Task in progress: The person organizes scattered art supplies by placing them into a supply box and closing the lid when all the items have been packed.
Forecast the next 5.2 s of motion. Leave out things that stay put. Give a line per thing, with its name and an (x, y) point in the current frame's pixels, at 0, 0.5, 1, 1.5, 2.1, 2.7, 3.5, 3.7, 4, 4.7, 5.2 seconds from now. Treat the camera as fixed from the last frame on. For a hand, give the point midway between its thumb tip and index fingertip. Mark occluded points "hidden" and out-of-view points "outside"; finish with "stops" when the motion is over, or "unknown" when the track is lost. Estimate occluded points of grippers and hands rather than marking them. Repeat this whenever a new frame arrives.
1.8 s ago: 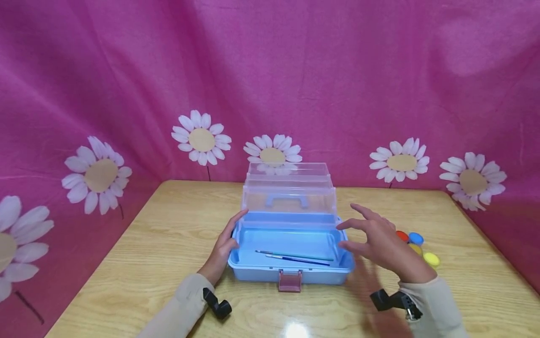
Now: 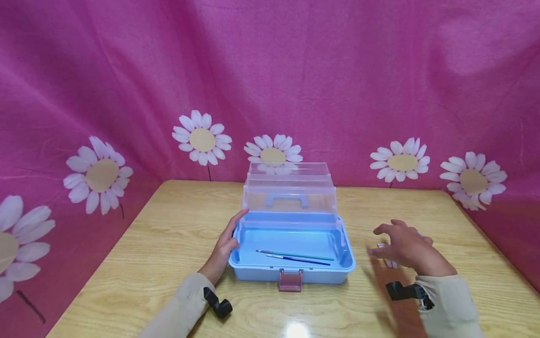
right hand: (372, 241) (378, 244) (381, 249) (383, 253) (382, 257) (382, 256) (384, 256) (384, 256) (386, 255) (390, 253) (387, 247)

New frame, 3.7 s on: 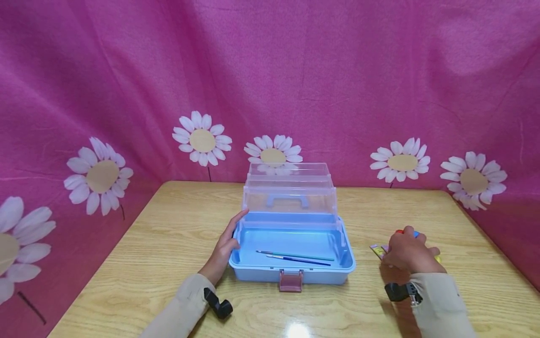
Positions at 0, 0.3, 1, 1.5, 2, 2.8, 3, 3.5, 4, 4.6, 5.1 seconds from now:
yellow paint tube: (379, 252) (379, 251) (380, 252) (380, 251) (376, 243) (369, 226) (368, 224) (366, 219) (360, 216) (356, 213) (341, 219)
right hand: (385, 256) (387, 255) (390, 253) (387, 247) (384, 240) (377, 225) (377, 223) (375, 219) (371, 216) (367, 213) (351, 218)

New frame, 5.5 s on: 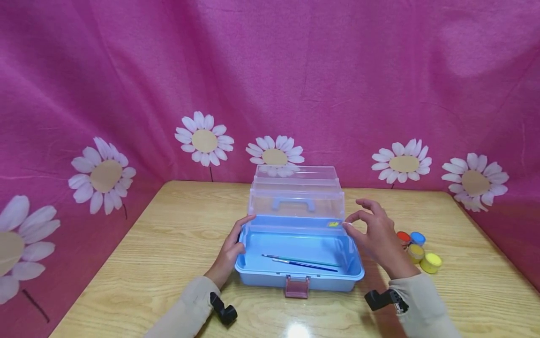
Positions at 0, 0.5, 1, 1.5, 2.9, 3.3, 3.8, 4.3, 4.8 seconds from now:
right hand: (346, 222) (343, 223) (343, 223) (343, 223) (348, 222) (352, 223) (363, 226) (371, 237) (384, 241)

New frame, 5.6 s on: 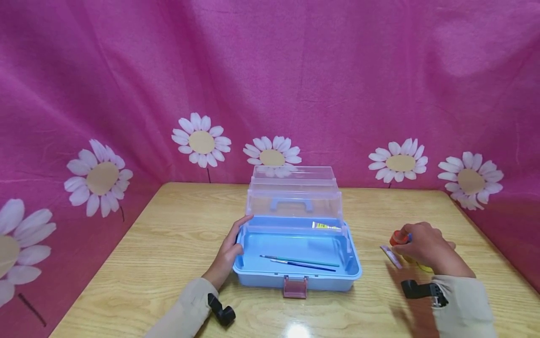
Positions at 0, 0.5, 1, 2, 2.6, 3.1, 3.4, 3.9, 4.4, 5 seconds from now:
right hand: (394, 242) (396, 246) (395, 251) (390, 259) (392, 257) (393, 255) (392, 256) (392, 256) (392, 256) (395, 253)

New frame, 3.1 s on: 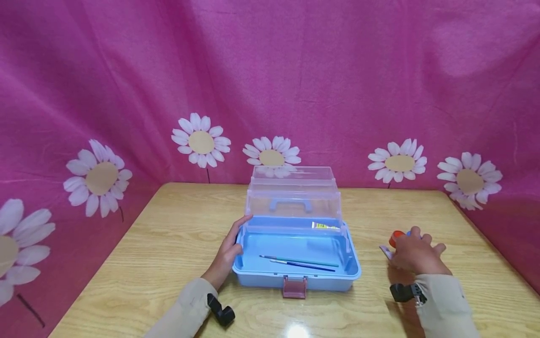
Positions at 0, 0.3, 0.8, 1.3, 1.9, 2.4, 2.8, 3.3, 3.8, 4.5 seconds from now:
white and purple paint tube: (386, 253) (385, 253) (385, 253) (385, 253) (386, 252) (388, 250) (389, 248) (389, 245) (385, 238) (381, 231)
right hand: (392, 255) (391, 256) (391, 256) (391, 256) (394, 253) (396, 250) (397, 249) (397, 246) (393, 241) (388, 236)

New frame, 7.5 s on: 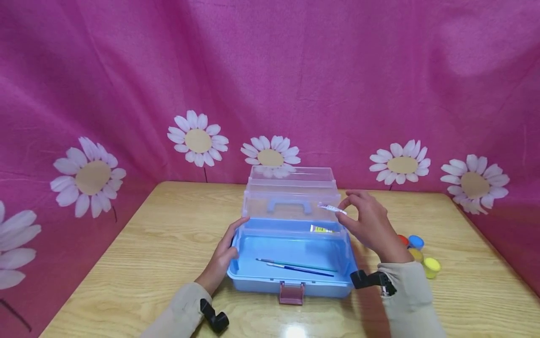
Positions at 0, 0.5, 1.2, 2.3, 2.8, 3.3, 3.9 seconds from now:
white and purple paint tube: (332, 208) (331, 211) (330, 215) (325, 219) (323, 220) (322, 222) (321, 225)
right hand: (339, 212) (336, 213) (333, 215) (330, 215) stops

